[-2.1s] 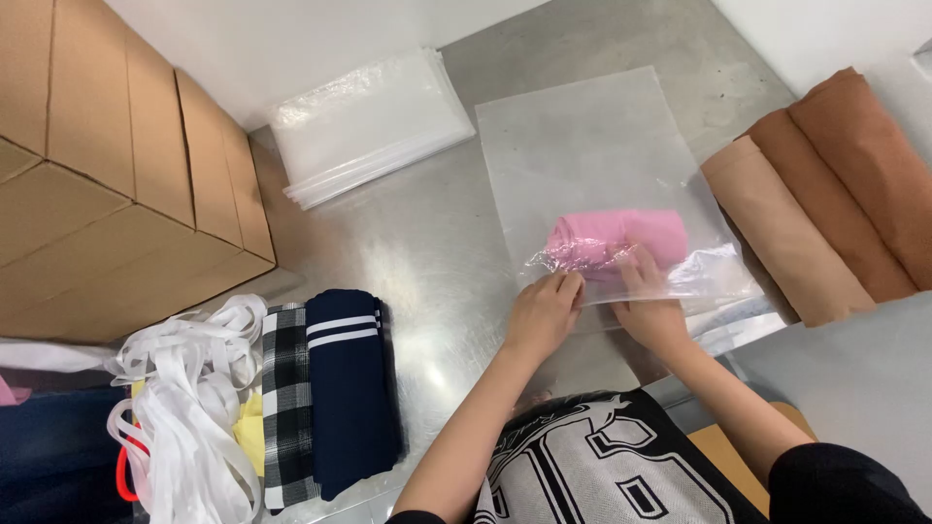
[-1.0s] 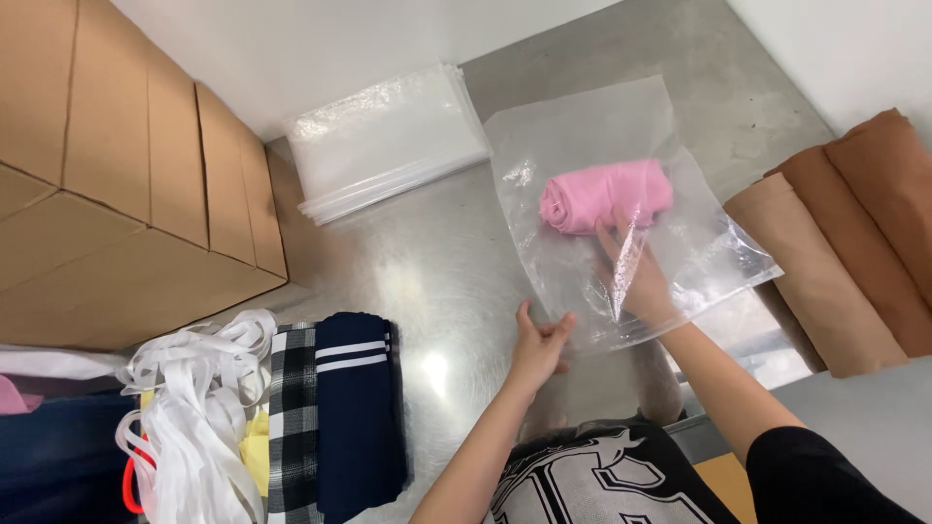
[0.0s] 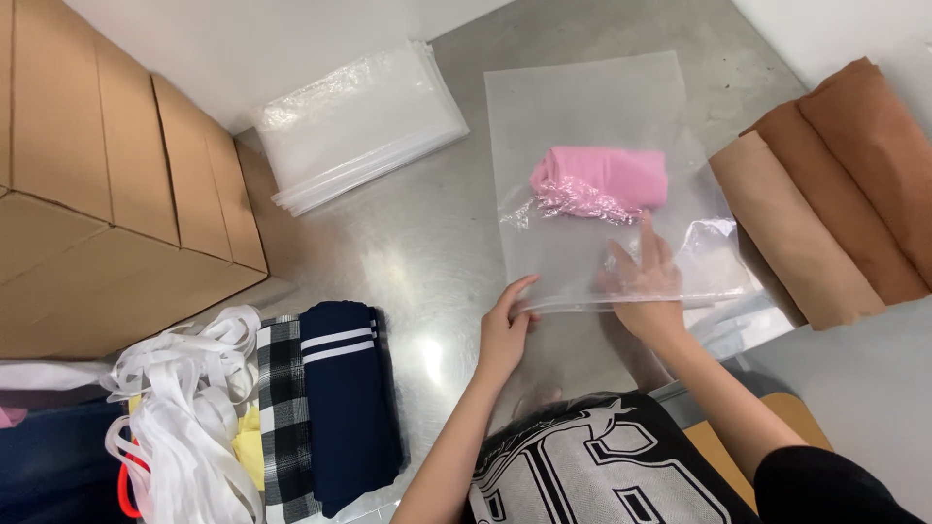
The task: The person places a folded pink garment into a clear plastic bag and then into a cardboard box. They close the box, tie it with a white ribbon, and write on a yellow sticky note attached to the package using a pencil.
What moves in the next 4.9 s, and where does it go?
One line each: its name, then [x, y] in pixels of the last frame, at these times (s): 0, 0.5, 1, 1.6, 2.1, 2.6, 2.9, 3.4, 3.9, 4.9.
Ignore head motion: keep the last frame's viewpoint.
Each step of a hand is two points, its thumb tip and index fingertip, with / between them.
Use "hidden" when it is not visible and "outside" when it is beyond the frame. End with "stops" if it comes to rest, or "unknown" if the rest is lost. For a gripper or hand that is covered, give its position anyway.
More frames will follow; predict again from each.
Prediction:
rolled pink garment: [600, 182] [597, 184] [600, 130] [586, 81] [590, 89] [570, 146] [566, 156] stops
clear plastic bag: [604, 186] [603, 188] [603, 179] [605, 182] [599, 191] [581, 257] stops
left hand: [523, 315]/[535, 276] [519, 306]/[536, 280] [520, 290]/[536, 261] [532, 302]/[547, 285] [512, 290]/[515, 274] [482, 371]/[487, 365] [490, 272]/[483, 250] [545, 238]/[530, 208] [523, 246]/[504, 216] [484, 353]/[465, 320]
right hand: [604, 272]/[611, 245] [567, 242]/[582, 218] [573, 180]/[594, 158] [551, 161]/[563, 134] [561, 345]/[554, 290] [579, 238]/[573, 213] [574, 185]/[589, 137] [551, 242]/[546, 218] [615, 228]/[635, 199] [507, 370]/[510, 354]

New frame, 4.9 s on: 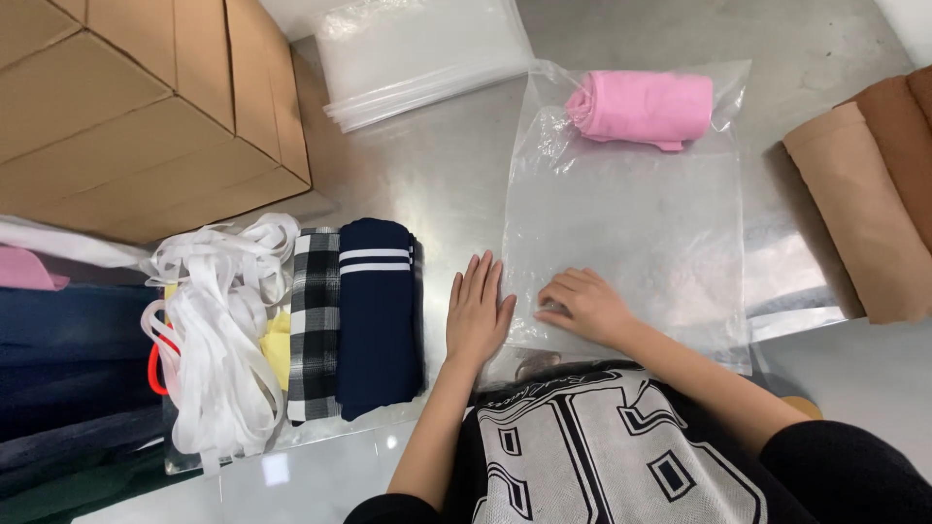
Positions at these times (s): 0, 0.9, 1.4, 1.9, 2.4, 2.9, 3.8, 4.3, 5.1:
rolled pink garment: [641, 108] [641, 108] [641, 108] [641, 108] [641, 108] [641, 108] [644, 73] [619, 150] [610, 174]
clear plastic bag: [629, 215] [629, 215] [621, 212] [624, 208] [625, 211] [626, 215] [659, 76] [610, 185] [603, 208]
left hand: [514, 297]/[499, 262] [549, 314]/[542, 287] [692, 354]/[703, 363] [559, 342]/[556, 346] [501, 311]/[499, 309] [499, 199]/[494, 191] [518, 23]/[517, 40] [486, 231]/[484, 240] [503, 151]/[495, 158]
right hand: [534, 318]/[540, 303] [689, 322]/[713, 335] [735, 361]/[737, 390] [726, 356]/[733, 377] [765, 257]/[764, 263] [742, 211]/[736, 221] [842, 44]/[825, 55] [720, 263]/[714, 274] [717, 144]/[718, 155]

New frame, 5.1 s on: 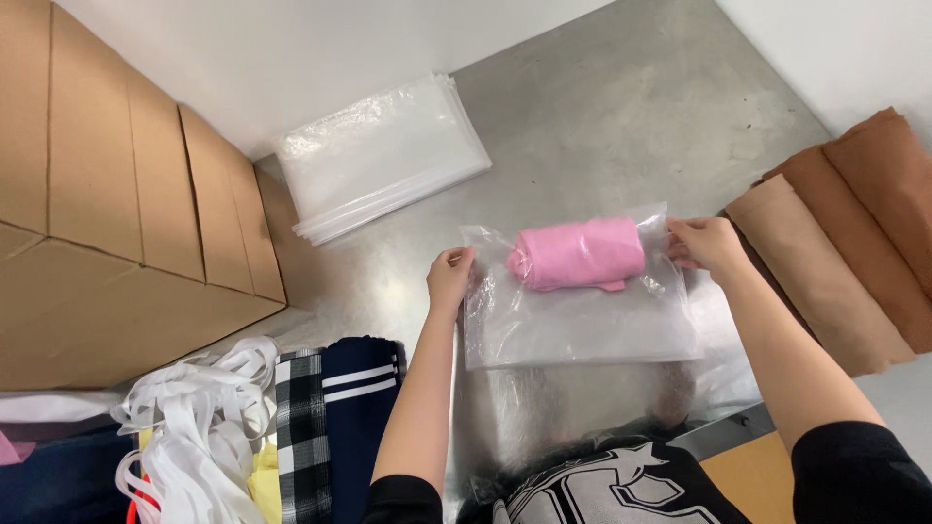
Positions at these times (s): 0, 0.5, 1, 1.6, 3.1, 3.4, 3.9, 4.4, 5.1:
rolled pink garment: [577, 255] [582, 268] [583, 283] [582, 291] [529, 331] stops
clear plastic bag: [577, 291] [579, 294] [580, 302] [576, 312] [528, 360] stops
left hand: [472, 248]/[466, 251] [477, 260]/[478, 259] [473, 263]/[477, 275] [476, 336]/[476, 347] [432, 336]/[412, 327] [276, 284]/[252, 261] outside outside unknown
right hand: [670, 222]/[672, 228] [687, 233]/[684, 239] [670, 265]/[671, 271] [678, 298]/[686, 310] [590, 287]/[615, 293] [505, 242]/[501, 194] outside outside unknown

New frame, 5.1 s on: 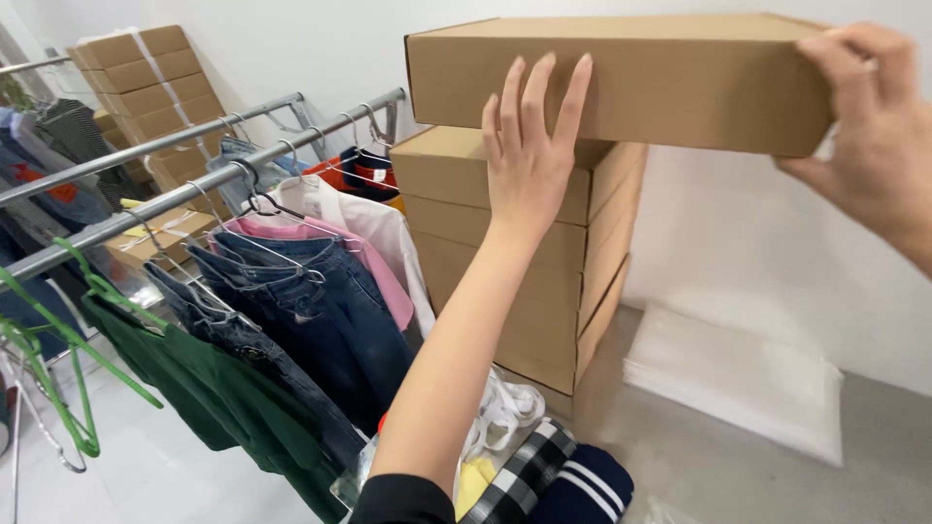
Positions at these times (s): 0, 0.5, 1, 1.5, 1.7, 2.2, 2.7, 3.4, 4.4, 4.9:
brown cardboard mailer box: [612, 80] outside [834, 436] [812, 446] [805, 454] [808, 453] [818, 433] [812, 409] [791, 428] [791, 428]
left hand: [522, 117]/[582, 60] [801, 353]/[916, 310] [735, 484]/[782, 447] [724, 502]/[769, 466] outside/[759, 477] [629, 408]/[650, 401] [649, 446]/[638, 412] [634, 464]/[640, 411] outside/[641, 522] outside
right hand: [780, 146]/[812, 38] outside outside outside outside outside outside outside outside outside

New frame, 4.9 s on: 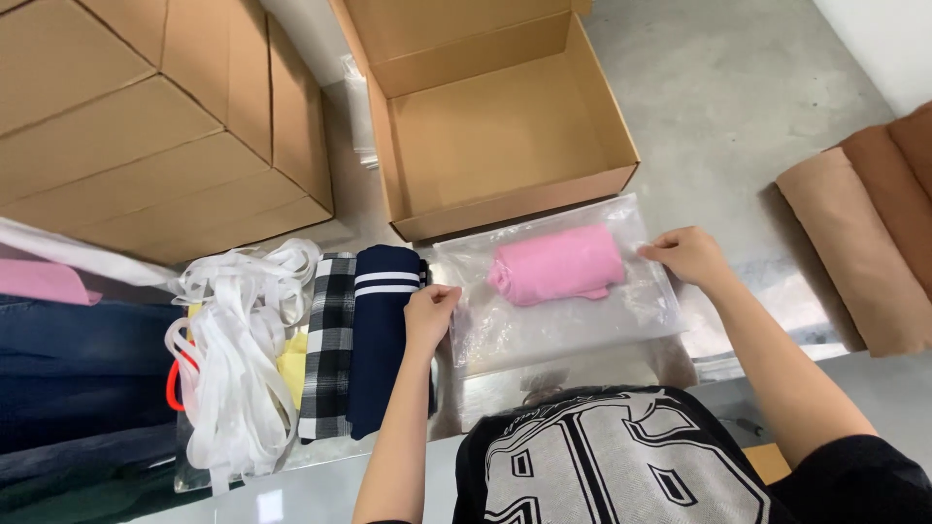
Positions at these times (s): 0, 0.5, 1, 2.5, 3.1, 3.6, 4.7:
rolled pink garment: [558, 265] [576, 222] [498, 120] [566, 205] [566, 205] [566, 205] hidden
clear plastic bag: [558, 285] [598, 250] [509, 146] [560, 228] [560, 228] [560, 228] hidden
brown cardboard mailer box: [498, 124] [498, 124] [498, 124] [549, 113] [577, 164] [583, 170] [571, 197]
left hand: [461, 291]/[458, 293] [443, 251]/[437, 261] [404, 142]/[397, 152] [423, 194]/[426, 213] [441, 216]/[443, 235] [404, 184]/[418, 178] [447, 239]/[436, 226]
right hand: [640, 253]/[648, 253] [699, 196]/[706, 206] [583, 82]/[590, 86] outside [757, 92]/[753, 71] [842, 84]/[910, 38] [702, 281]/[679, 261]

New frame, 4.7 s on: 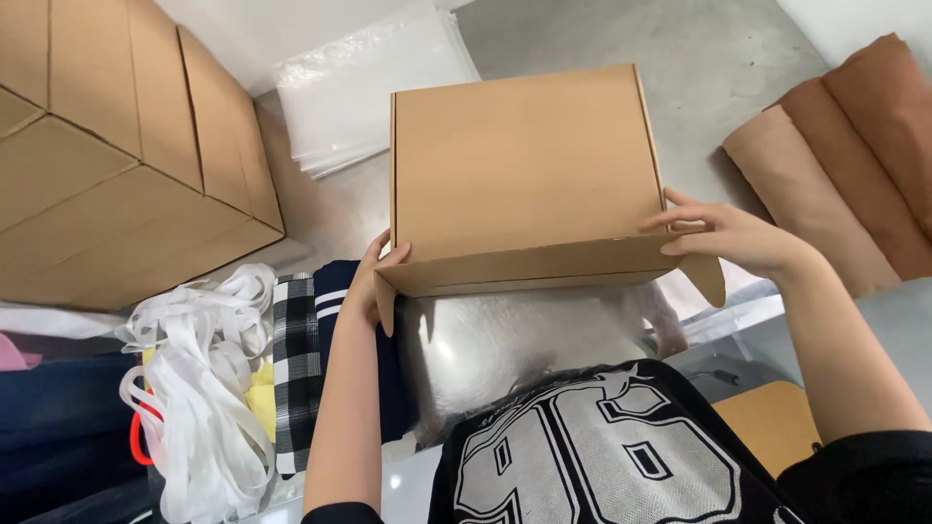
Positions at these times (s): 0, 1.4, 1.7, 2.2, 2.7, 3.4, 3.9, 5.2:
brown cardboard mailer box: [527, 182] [533, 80] [532, 75] [534, 69] [544, 126] [543, 200] [535, 202] [535, 202]
left hand: [406, 242]/[395, 228] [276, 125]/[297, 89] [265, 115]/[304, 81] [338, 111]/[311, 80] [302, 150]/[347, 154] [402, 221]/[424, 225] [355, 185]/[351, 193] [367, 299]/[376, 286]
right hand: [663, 252]/[639, 233] outside outside outside [767, 34]/[722, 8] [664, 152]/[671, 132] [497, 155]/[504, 121] [441, 218]/[437, 191]

